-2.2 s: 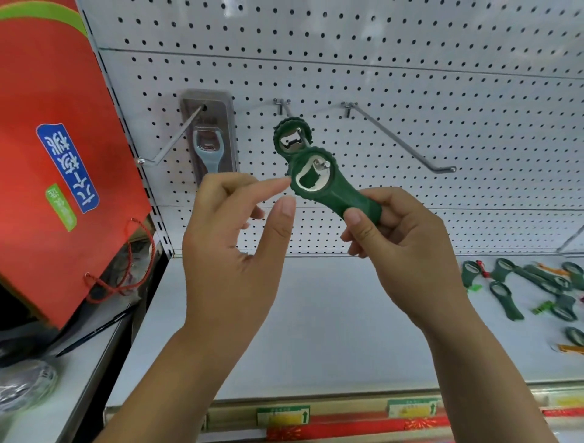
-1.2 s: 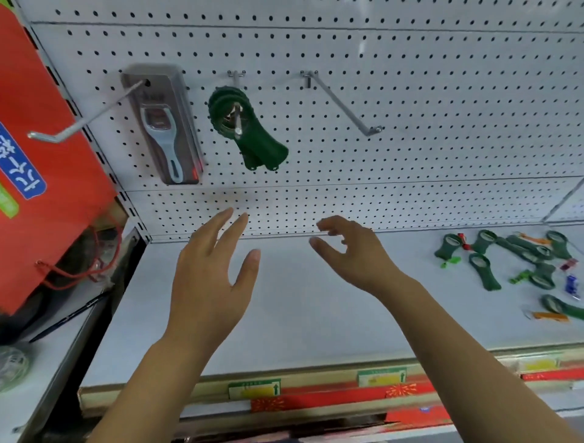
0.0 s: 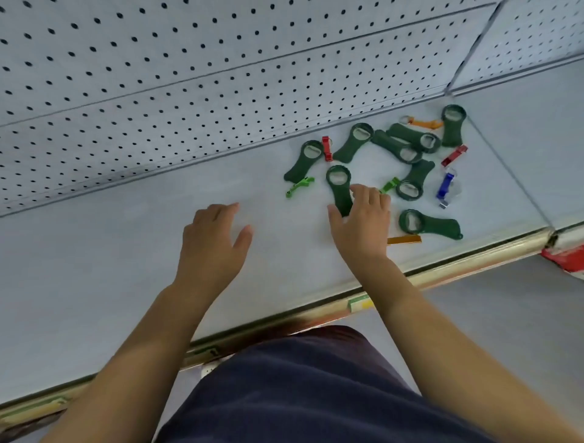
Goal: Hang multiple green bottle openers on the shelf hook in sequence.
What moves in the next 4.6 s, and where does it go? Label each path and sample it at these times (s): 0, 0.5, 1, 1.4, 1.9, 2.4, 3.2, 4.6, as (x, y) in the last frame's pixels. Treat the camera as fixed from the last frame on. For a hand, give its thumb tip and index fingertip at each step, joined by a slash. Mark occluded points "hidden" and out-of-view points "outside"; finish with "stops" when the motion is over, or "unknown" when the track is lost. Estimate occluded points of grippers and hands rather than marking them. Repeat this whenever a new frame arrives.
green bottle opener: (304, 161) (306, 159) (297, 157) (258, 161) (56, 184) outside outside hidden
green bottle opener: (340, 188) (340, 178) (340, 178) (345, 178) (176, 172) outside hidden hidden
left hand: (248, 227)/(235, 208) (299, 169)/(284, 163) (298, 168)/(279, 174) (260, 170)/(246, 180) (79, 201)/(75, 216) outside outside unknown
right hand: (333, 203)/(354, 189) (341, 200)/(349, 198) (342, 198)/(348, 199) (346, 189)/(348, 192) (202, 199)/(200, 200) outside unknown

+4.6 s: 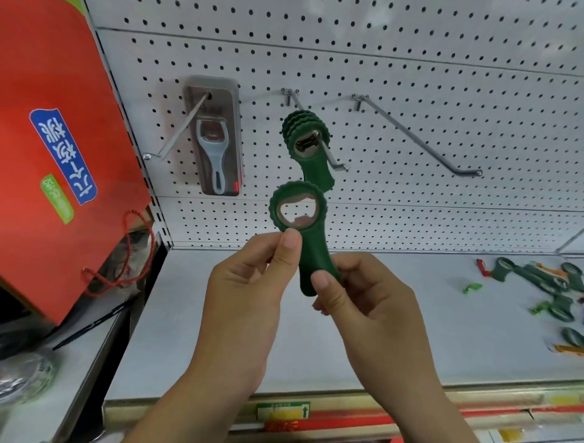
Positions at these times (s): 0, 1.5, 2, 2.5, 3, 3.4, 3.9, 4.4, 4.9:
green bottle opener: (308, 233) (311, 172) stops
green bottle opener: (574, 337) (574, 337) (574, 337) (574, 337) outside (576, 315) (531, 305) (541, 302) (551, 286)
green bottle opener: (561, 307) (561, 307) (561, 307) (561, 307) (561, 307) (561, 307) (558, 311) (576, 314) outside
left hand: (297, 241)/(316, 241) (257, 346)/(249, 321) (388, 331)/(370, 304) (508, 335)/(488, 309) (558, 327)/(540, 308) (583, 308)/(577, 307) (540, 296)/(526, 292) (553, 293)/(531, 282) (556, 275)/(549, 259)
right hand: (317, 277)/(312, 273) (332, 271)/(332, 272) (428, 329)/(432, 318) (579, 350)/(577, 339) outside outside (568, 320)/(552, 299) (568, 316)/(576, 310) outside

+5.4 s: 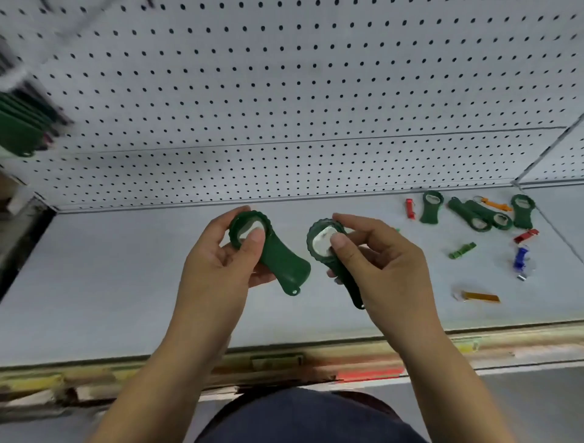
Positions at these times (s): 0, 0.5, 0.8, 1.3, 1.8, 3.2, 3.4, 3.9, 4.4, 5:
green bottle opener: (271, 252) (31, 273) outside outside outside outside outside stops
green bottle opener: (338, 259) (25, 296) outside outside outside hidden hidden hidden hidden hidden
left hand: (257, 231)/(256, 211) outside outside outside outside outside outside (120, 269)/(114, 239) (343, 285)/(335, 256) (435, 235)/(427, 211)
right hand: (336, 238)/(334, 220) outside/(10, 253) outside outside outside outside outside (202, 262)/(204, 228) (409, 270)/(413, 248) (480, 221)/(487, 212)

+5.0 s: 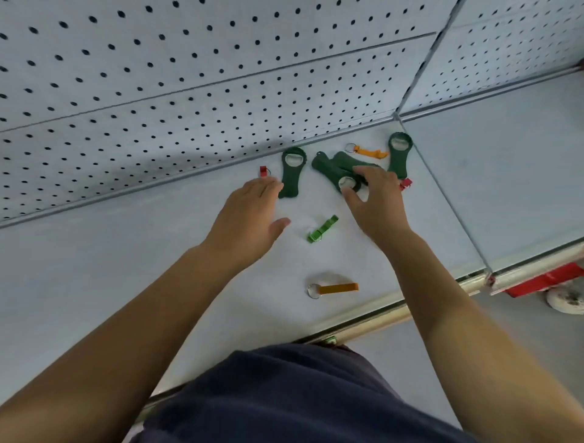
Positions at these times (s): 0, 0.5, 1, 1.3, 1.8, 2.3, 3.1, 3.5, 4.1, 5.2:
green bottle opener: (291, 172) (296, 171) (288, 182) (268, 208) (71, 297) outside hidden hidden hidden hidden
green bottle opener: (335, 173) (338, 175) (337, 175) (338, 186) (153, 274) outside hidden hidden hidden hidden
left hand: (286, 220)/(277, 186) (301, 185)/(294, 145) (291, 167)/(287, 149) (243, 185)/(250, 179) outside/(11, 267) outside unknown
right hand: (344, 186)/(355, 169) (334, 190)/(353, 172) (331, 195)/(346, 176) (341, 190)/(348, 190) (167, 275)/(162, 275) outside unknown

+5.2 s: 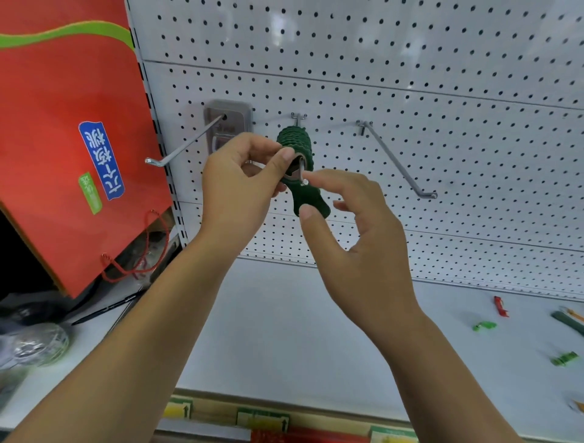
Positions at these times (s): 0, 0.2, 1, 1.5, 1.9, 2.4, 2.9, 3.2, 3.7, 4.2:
green bottle opener: (569, 322) (569, 322) (569, 322) (569, 322) (569, 322) (574, 332) (583, 342) outside (570, 362) (388, 368)
green bottle opener: outside outside outside outside outside outside outside outside outside (524, 364)
left hand: (290, 150)/(283, 150) (289, 149)/(281, 145) (478, 353)/(473, 330) outside outside outside/(579, 317) outside outside outside (433, 375)/(413, 350)
right hand: (307, 210)/(305, 181) (312, 208)/(310, 177) (542, 375)/(543, 356) outside outside outside outside outside outside (524, 365)/(516, 363)

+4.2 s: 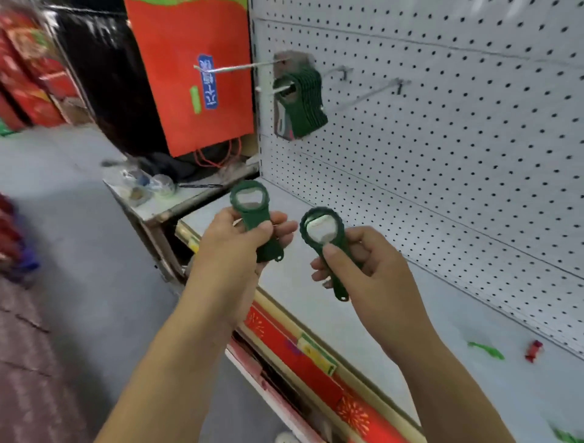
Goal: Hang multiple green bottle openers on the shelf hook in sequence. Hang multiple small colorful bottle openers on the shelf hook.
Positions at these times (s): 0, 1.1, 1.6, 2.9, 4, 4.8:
green bottle opener: (256, 219) (247, 127) (242, 127) (286, 133) (308, 116) (303, 106)
green bottle opener: (330, 247) (245, 102) (255, 107) (256, 78) hidden hidden
left hand: (267, 224)/(266, 207) (228, 99)/(241, 104) (215, 89)/(241, 103) (257, 102)/(264, 66) (269, 74)/(273, 82) (302, 245)/(318, 232)
right hand: (328, 246)/(326, 244) (246, 106)/(250, 109) (261, 104)/(258, 108) (268, 89)/(261, 88) (247, 92)/(252, 86) (350, 291)/(379, 284)

